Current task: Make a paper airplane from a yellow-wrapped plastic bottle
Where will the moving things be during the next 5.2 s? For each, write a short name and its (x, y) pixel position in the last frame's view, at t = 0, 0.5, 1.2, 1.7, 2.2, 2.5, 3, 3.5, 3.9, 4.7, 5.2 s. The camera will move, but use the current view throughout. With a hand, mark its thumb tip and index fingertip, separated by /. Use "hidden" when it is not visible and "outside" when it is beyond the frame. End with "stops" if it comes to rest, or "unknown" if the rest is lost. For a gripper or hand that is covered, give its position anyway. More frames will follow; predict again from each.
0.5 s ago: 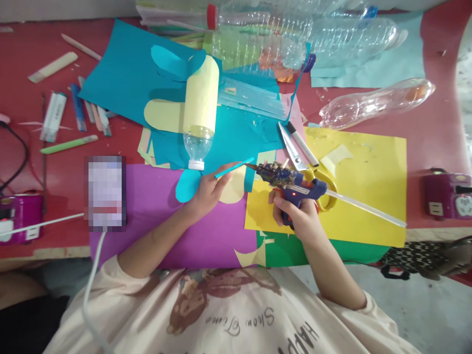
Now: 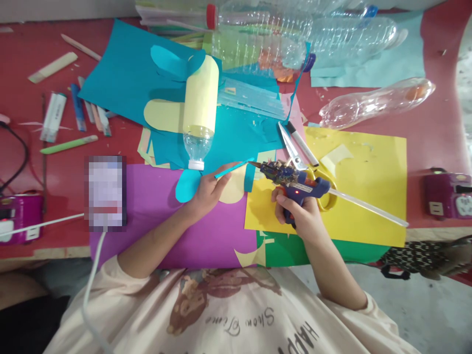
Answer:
dark blue hot glue gun: (297, 182) (300, 180) (302, 180) (340, 171) (381, 177) stops
pale yellow paper wing: (233, 183) (233, 183) (234, 183) (236, 185) (240, 185) (246, 189) (283, 169) (282, 166) (285, 166) (292, 162) (292, 163)
yellow-wrapped bottle airplane: (201, 106) (201, 106) (201, 106) (201, 106) (201, 106) (201, 106) (201, 106) (201, 106) (220, 107) (219, 117) (215, 122)
left hand: (234, 171)/(239, 171) (232, 171)/(237, 170) (231, 171)/(237, 171) (233, 178)/(243, 170) (235, 175)/(240, 185) (243, 178)/(250, 187) (229, 257)/(251, 253) (179, 139)/(175, 132) (218, 171)/(225, 156) (228, 184)/(232, 171) (226, 181)/(232, 172)
right hand: (274, 197)/(280, 199) (277, 194)/(283, 197) (278, 194)/(284, 197) (324, 182)/(321, 180) (384, 192)/(394, 207) (292, 195)/(284, 192) (291, 162)/(289, 168) (289, 160)/(290, 161) (293, 159)/(294, 162) (300, 159)/(301, 159) (301, 160)/(301, 160)

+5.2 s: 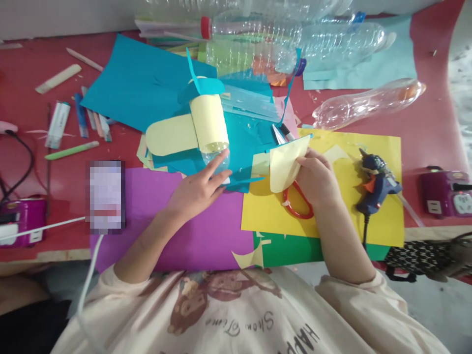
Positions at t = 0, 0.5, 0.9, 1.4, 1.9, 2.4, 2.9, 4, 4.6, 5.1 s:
pale yellow paper wing: (286, 164) (286, 165) (279, 170) (276, 162) (266, 165) stops
yellow-wrapped bottle airplane: (210, 126) (227, 163) stops
left hand: (223, 183)/(229, 174) (238, 233)/(241, 212) (237, 197)/(240, 180) (241, 199)/(241, 179) (241, 203)/(240, 179) (239, 202)/(240, 178) (239, 202)/(241, 179) (239, 202)/(243, 178) (240, 200)/(239, 180) (240, 200)/(238, 179)
right hand: (295, 162)/(295, 161) (293, 160)/(295, 162) (286, 164)/(288, 161) (273, 150)/(276, 153) (257, 154)/(263, 156) (256, 153)/(263, 156) (254, 153)/(261, 156) (254, 150)/(258, 155) (264, 161)/(258, 146) (261, 161)/(252, 150)

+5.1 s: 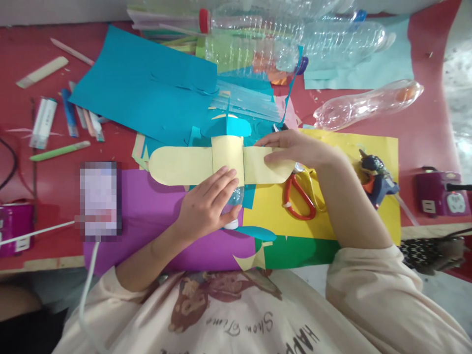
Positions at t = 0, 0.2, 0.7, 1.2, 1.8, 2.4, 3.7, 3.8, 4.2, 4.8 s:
pale yellow paper wing: (268, 166) (268, 166) (270, 168) (271, 168) (273, 166) hidden (277, 160) stops
right hand: (262, 162)/(253, 151) (262, 163)/(254, 153) (256, 162)/(258, 162) (241, 160)/(256, 161) (251, 146)/(261, 156) unknown

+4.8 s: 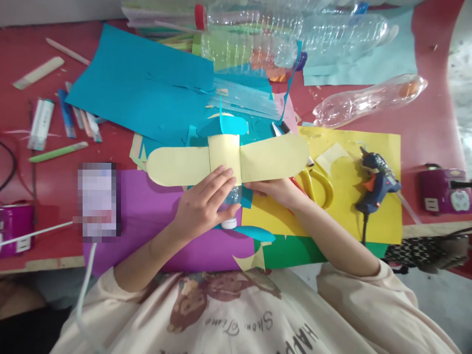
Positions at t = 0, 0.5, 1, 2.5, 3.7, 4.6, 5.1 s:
dark blue hot glue gun: (380, 176) (380, 176) (380, 176) (380, 176) (380, 176) (432, 181) (322, 181)
pale yellow paper wing: (274, 158) (272, 159) (270, 159) (253, 82) (211, 107) (218, 111) hidden
yellow-wrapped bottle airplane: (225, 164) (224, 164) (225, 164) (238, 129) (222, 141) (229, 143) hidden
blue paper strip: hidden hidden hidden (180, 176) (194, 203) stops
left hand: (239, 202)/(239, 181) (238, 203)/(240, 180) (239, 203)/(242, 181) (178, 169)/(163, 166) (169, 164)/(169, 173) (200, 171)/(185, 142) unknown
right hand: (240, 184)/(256, 189) (240, 178)/(259, 187) (242, 174)/(251, 187) (269, 141)/(265, 128) (383, 177)/(386, 179) (388, 188)/(400, 191) (297, 190)/(295, 193)

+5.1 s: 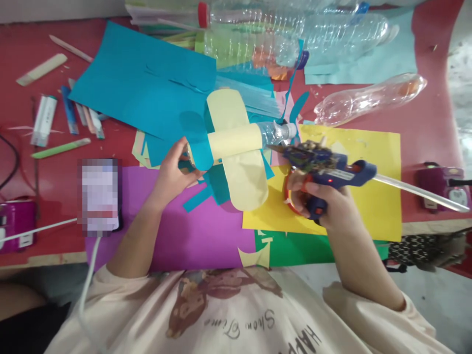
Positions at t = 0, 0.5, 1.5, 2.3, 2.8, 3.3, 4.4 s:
dark blue hot glue gun: (326, 171) (268, 166) (267, 166) (286, 164) (302, 162) (306, 162) (288, 166)
right hand: (298, 186)/(296, 189) (250, 177)/(260, 189) (251, 177)/(262, 191) (264, 175)/(275, 193) (278, 174)/(288, 187) (280, 173)/(289, 187) (267, 177)/(279, 193)

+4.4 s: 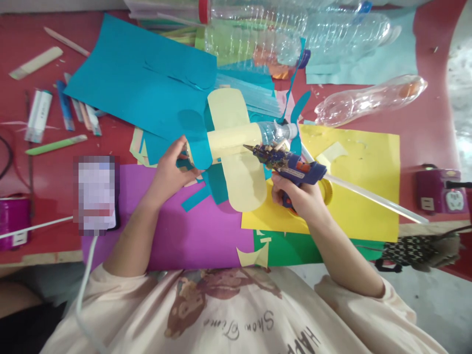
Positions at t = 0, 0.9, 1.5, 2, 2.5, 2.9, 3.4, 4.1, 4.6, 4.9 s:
dark blue hot glue gun: (290, 166) (327, 175) (369, 182) stops
pale yellow paper wing: (228, 109) (222, 101) (218, 94) stops
yellow-wrapped bottle airplane: (237, 140) (233, 137) (223, 131) stops
blue paper strip: (195, 199) (195, 199) (195, 199) (195, 198) (195, 211) (208, 215) (228, 151) (221, 139) stops
left hand: (210, 167)/(197, 151) (204, 164)/(187, 138) (189, 153)/(165, 120) (190, 203)/(186, 199) (191, 212)/(185, 213) (199, 207)/(193, 209) (213, 150)/(202, 157) (183, 142)/(190, 142) (198, 149)/(207, 143) (201, 153)/(210, 145)
right hand: (267, 177)/(278, 193) (302, 181)/(313, 180) (377, 186)/(388, 207) (357, 184)/(359, 187) (257, 189)/(257, 194) (249, 188)/(259, 197) (245, 153)/(255, 160) (238, 140)/(248, 145) stops

